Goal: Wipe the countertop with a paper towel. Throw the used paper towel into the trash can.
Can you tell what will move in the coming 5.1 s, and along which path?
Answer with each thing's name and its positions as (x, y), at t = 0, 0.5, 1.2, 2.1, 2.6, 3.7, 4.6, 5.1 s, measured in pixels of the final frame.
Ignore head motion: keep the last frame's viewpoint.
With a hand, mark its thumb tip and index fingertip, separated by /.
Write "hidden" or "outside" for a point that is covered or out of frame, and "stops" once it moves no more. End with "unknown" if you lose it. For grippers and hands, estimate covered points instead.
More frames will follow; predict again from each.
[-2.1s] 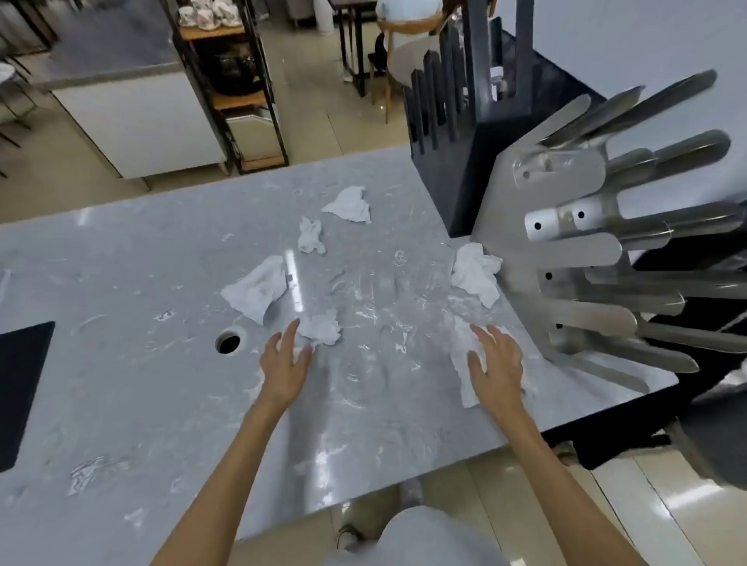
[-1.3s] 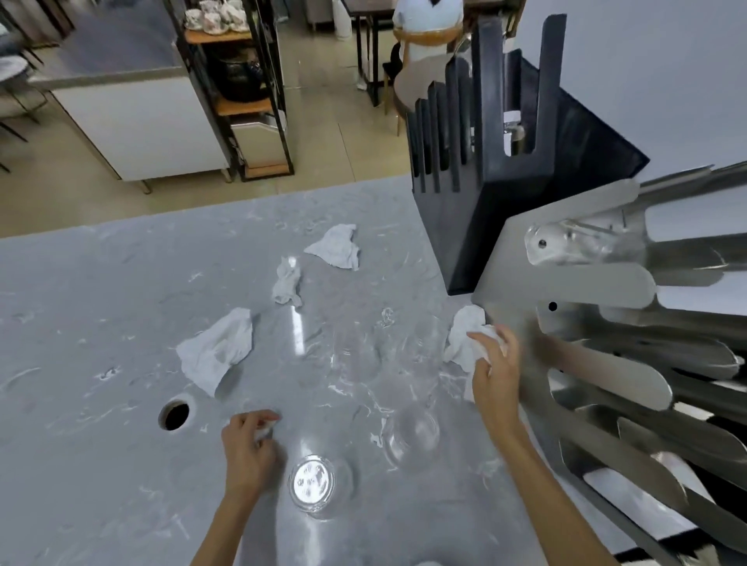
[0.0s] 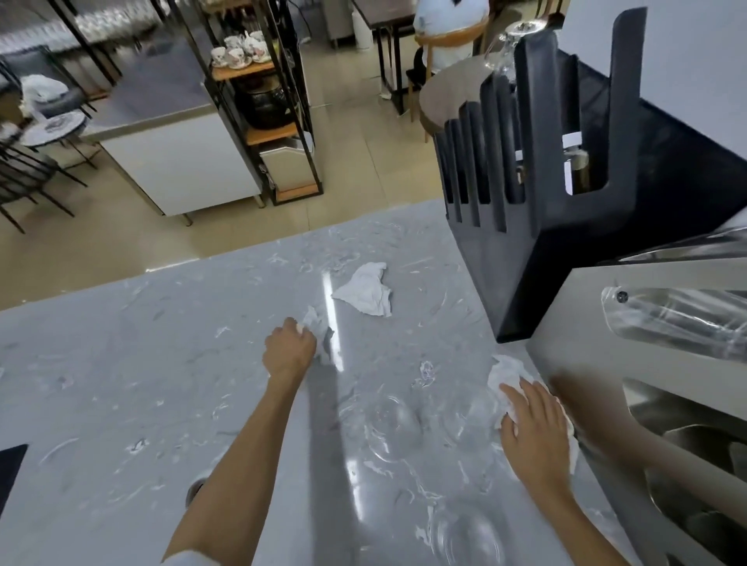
small twisted paper towel: (309, 323) (320, 336) hidden hidden hidden hidden hidden hidden
triangular white paper towel: (365, 291) (365, 291) (327, 364) outside outside hidden hidden hidden
crumpled white paper towel: (521, 397) (520, 398) (520, 404) outside outside outside outside hidden
left hand: (301, 332)/(299, 335) (332, 345)/(321, 328) (340, 370)/(326, 375) outside outside outside unknown
right hand: (514, 425)/(510, 396) (514, 421)/(509, 393) (509, 427)/(510, 407) outside outside outside outside unknown

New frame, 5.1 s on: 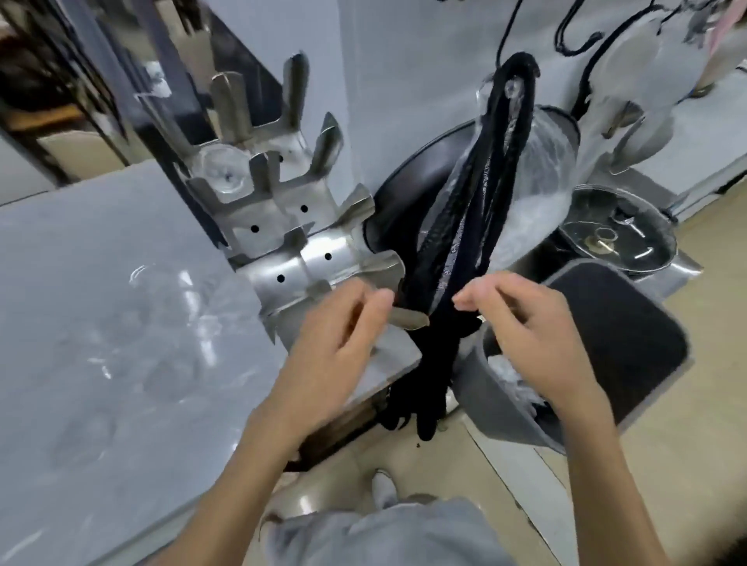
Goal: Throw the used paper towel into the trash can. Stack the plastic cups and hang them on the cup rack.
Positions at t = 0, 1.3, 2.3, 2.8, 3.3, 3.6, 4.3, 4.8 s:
clear plastic cup: (84, 438) (52, 424) (52, 411) outside (55, 428) (27, 434) (76, 430) (128, 382)
clear plastic cup: (173, 376) (96, 399) (82, 382) hidden hidden hidden hidden hidden
clear plastic cup: hidden hidden hidden (75, 351) (41, 412) hidden hidden hidden
clear plastic cup: (176, 307) (176, 307) (176, 307) (176, 307) (176, 307) (176, 307) (91, 404) hidden
left hand: (387, 288)/(374, 332) outside outside outside outside outside outside outside
right hand: (478, 281)/(457, 300) outside outside (19, 388)/(7, 365) outside (25, 319)/(35, 289) outside/(10, 363) outside

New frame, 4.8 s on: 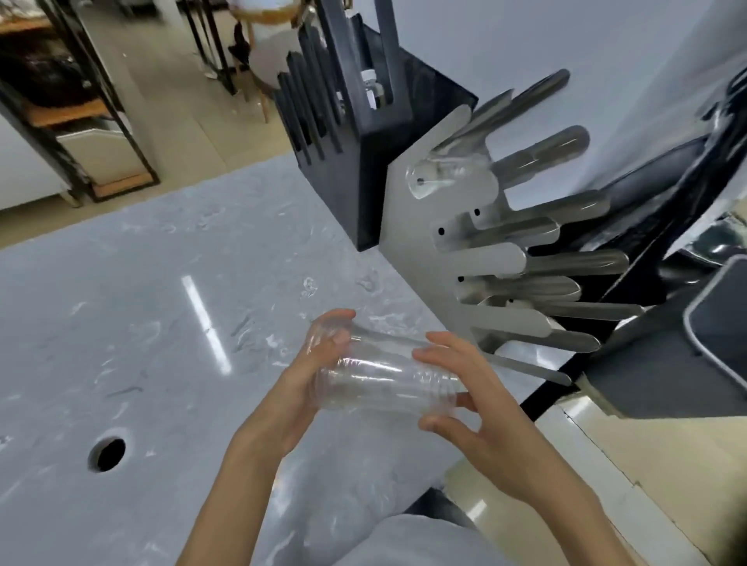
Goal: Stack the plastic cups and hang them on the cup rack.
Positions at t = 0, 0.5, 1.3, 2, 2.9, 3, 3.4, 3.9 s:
clear plastic cup: (383, 372) (573, 225) (505, 150) (456, 155) (452, 162) (452, 161) (451, 160) (447, 164)
left hand: (350, 334)/(359, 314) (515, 229)/(517, 200) (449, 154)/(429, 158) (429, 170)/(405, 149) (414, 181)/(401, 152) (415, 183)/(400, 153) (412, 181)/(399, 151) (422, 193)/(407, 153)
right hand: (419, 416)/(417, 355) (560, 278)/(628, 223) (529, 183)/(533, 125) (467, 169)/(470, 116) (480, 164)/(481, 113) (480, 163)/(480, 114) (484, 162)/(478, 110) (488, 168)/(473, 114)

